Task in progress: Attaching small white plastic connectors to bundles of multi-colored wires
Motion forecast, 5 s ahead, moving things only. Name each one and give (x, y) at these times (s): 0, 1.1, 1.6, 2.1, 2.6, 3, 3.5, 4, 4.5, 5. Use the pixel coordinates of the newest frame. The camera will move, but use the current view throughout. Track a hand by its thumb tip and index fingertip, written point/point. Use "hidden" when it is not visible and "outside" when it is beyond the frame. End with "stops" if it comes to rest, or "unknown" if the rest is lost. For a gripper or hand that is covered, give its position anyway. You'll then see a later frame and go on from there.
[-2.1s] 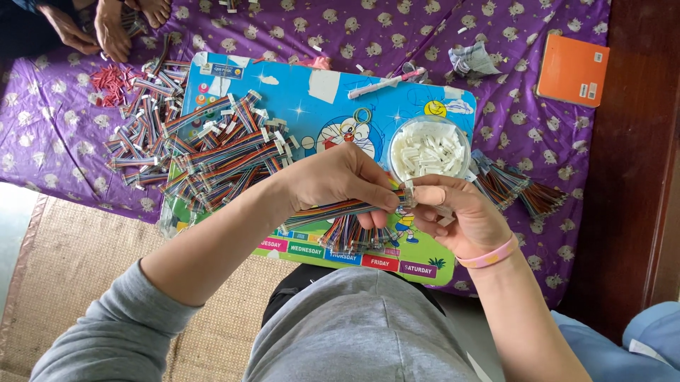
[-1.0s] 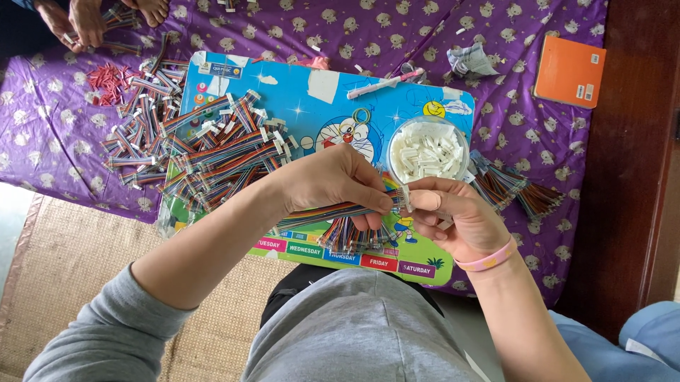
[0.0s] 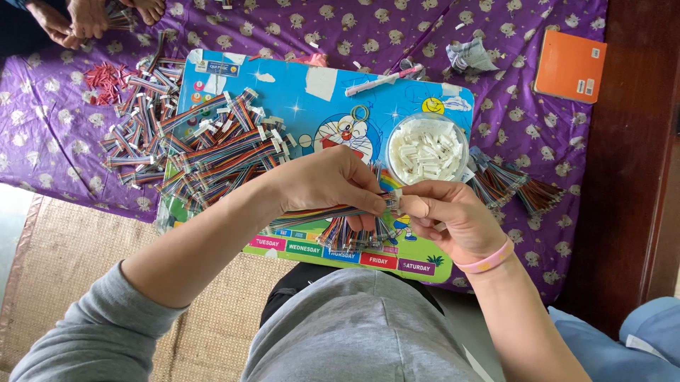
multi-colored wire bundle: (327, 213) (324, 219) (329, 221) (331, 221) (331, 221) (328, 229) (332, 233) (335, 234) (336, 228) (336, 223)
small white plastic connector: (399, 199) (411, 203) (406, 211) (406, 210) (405, 212) (402, 214) (406, 220) (405, 214) (401, 208) (393, 208)
left hand: (386, 207)/(385, 214) (384, 216)/(383, 224) (392, 221)/(392, 227) (394, 221)/(394, 227) (392, 220)/(393, 228) (392, 222)/(393, 230) (397, 230)/(399, 238) (391, 224)/(399, 236) (393, 216)/(390, 235) (385, 210)/(374, 228)
right hand: (407, 206)/(396, 194) (416, 207)/(406, 198) (416, 215)/(402, 205) (415, 216)/(403, 206) (414, 219)/(403, 209) (411, 218)/(402, 210) (415, 224)/(408, 220) (409, 219)/(406, 213) (411, 222)/(404, 209) (395, 219)/(393, 208)

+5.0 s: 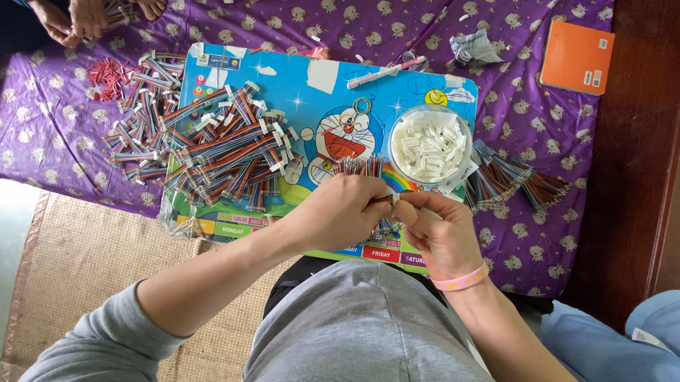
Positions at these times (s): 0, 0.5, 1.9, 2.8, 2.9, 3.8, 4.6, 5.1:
multi-colored wire bundle: (338, 215) (336, 214) (337, 198) (322, 203) (321, 199) (233, 155) stops
multi-colored wire bundle: hidden hidden hidden hidden hidden (374, 197) (375, 151) (360, 171)
small white plastic connector: (395, 201) (394, 198) (408, 192) (387, 193) (383, 192) (284, 154) stops
left hand: (386, 201)/(376, 219) (383, 201)/(379, 210) (382, 200)/(380, 204) (377, 198)/(381, 200) (368, 194)/(373, 199) (365, 221)/(356, 224) (402, 196)/(393, 223) (349, 127)/(362, 129)
right hand: (397, 211)/(394, 200) (399, 206)/(396, 197) (415, 196)/(408, 187) (395, 201)/(388, 195) (390, 197)/(385, 194) (380, 226)/(378, 230) (392, 221)/(390, 223) (382, 230)/(379, 230)

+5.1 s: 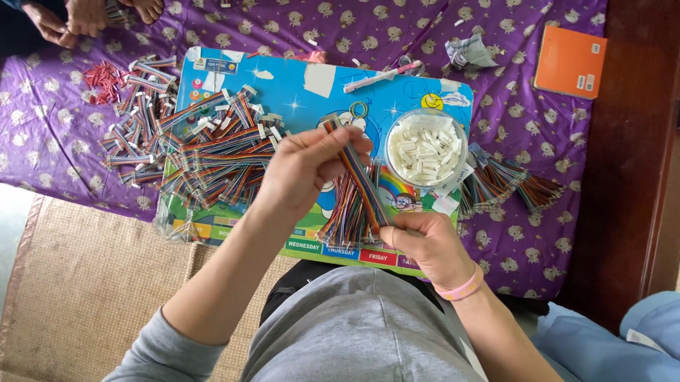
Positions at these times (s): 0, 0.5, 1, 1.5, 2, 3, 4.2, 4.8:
multi-colored wire bundle: (357, 174) (371, 225) (365, 226) (342, 211) (341, 226) (328, 226) (321, 225) (319, 232)
small white plastic connector: hidden hidden hidden hidden (389, 192) (398, 212) (390, 213) (387, 219)
left hand: (346, 131)/(359, 133) (400, 196)/(402, 202) (399, 196)/(397, 206) (376, 177)/(379, 184) (381, 210)/(387, 215) (377, 225)/(379, 232) (373, 225)/(376, 227) (372, 230)/(374, 234)
right hand: (379, 233)/(376, 233) (404, 175)/(394, 177) (408, 175)/(396, 178) (418, 179)/(401, 165) (394, 182)/(385, 180) (404, 216)/(392, 207) (400, 218)/(389, 206) (396, 223)/(387, 216)

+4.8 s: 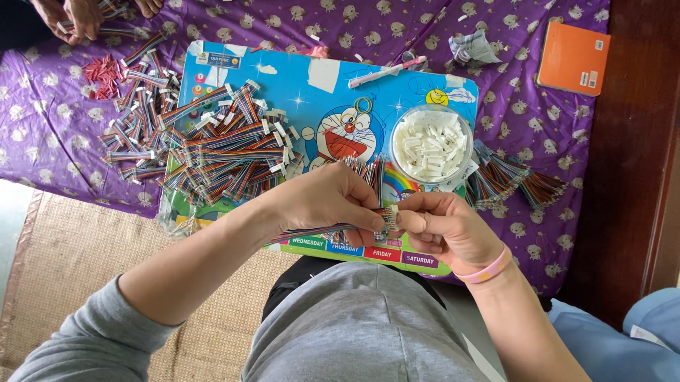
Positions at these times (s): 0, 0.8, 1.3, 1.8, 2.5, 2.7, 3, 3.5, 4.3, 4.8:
multi-colored wire bundle: (327, 228) (330, 236) (330, 230) (329, 227) (335, 219) (337, 215) (335, 217) (339, 230) (267, 174) (258, 164)
small white plastic connector: (394, 215) (397, 227) (391, 216) (393, 215) (395, 209) (394, 204) (390, 209) (397, 213) (309, 148) (298, 134)
left hand: (381, 226)/(383, 231) (383, 237)/(386, 239) (378, 228)/(381, 232) (384, 223)/(384, 235) (383, 215)/(378, 234) (377, 208)/(362, 225) (377, 217)/(367, 233) (384, 202)/(381, 207) (298, 152)/(297, 155) (246, 98)/(251, 115)
right hand: (404, 220)/(394, 212) (404, 231)/(398, 226) (393, 223)/(392, 216) (395, 221)/(393, 214) (400, 217)/(397, 207) (397, 211)/(395, 201) (397, 215)/(392, 207) (403, 217)/(397, 206) (403, 188)/(399, 198) (381, 221)/(393, 227)

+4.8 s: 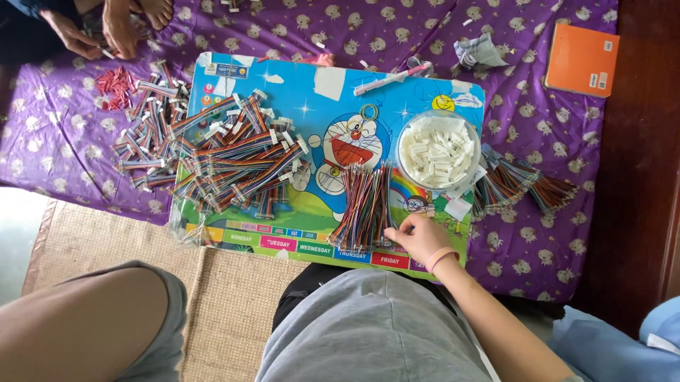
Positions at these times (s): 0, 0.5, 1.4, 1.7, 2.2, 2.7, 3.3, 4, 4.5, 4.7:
multi-colored wire bundle: (382, 207) (381, 201) (390, 141) (378, 140) (378, 161) (387, 206) (395, 227) (365, 217) (362, 235) (356, 234)
left hand: (252, 118)/(257, 134) (219, 147)/(229, 151) (364, 148)/(366, 149) (419, 182)/(420, 181) (370, 122)/(380, 124) (413, 148)/(413, 158) (439, 194)/(433, 203) (390, 178)/(397, 185) (404, 219)/(406, 227) (400, 219)/(402, 227)
right hand: (387, 231)/(399, 236) (378, 230)/(389, 236) (404, 195)/(397, 190) (403, 192)/(402, 192) (404, 213)/(405, 215) (422, 197)/(419, 208) (428, 168)/(422, 184) (429, 192)/(412, 181) (415, 210)/(400, 193) (411, 213)/(397, 198)

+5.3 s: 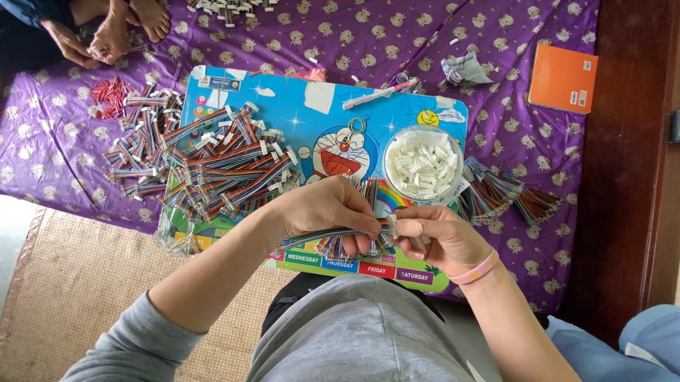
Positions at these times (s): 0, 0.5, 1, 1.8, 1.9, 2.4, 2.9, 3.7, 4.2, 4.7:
multi-colored wire bundle: (331, 233) (331, 233) (330, 229) (328, 243) (327, 242) (322, 236) (326, 225) (321, 224) (259, 188) (259, 188)
small white plastic connector: (393, 225) (395, 222) (397, 218) (390, 215) (386, 219) (381, 223) (383, 213) (374, 212) (296, 161) (296, 161)
left hand: (377, 227)/(379, 235) (381, 226)/(382, 238) (384, 224)/(388, 232) (382, 225)/(382, 236) (379, 228)/(378, 239) (370, 229)/(373, 243) (375, 218)/(374, 240) (362, 215)/(358, 228) (335, 198)/(338, 185) (366, 206)/(363, 213)
right hand: (402, 227)/(389, 220) (406, 228)/(393, 217) (408, 223)/(396, 211) (397, 220)/(392, 212) (392, 223)/(386, 217) (385, 228)/(379, 223) (388, 219)/(384, 211) (382, 219)/(376, 211) (366, 241)/(378, 244) (375, 217)/(378, 222)

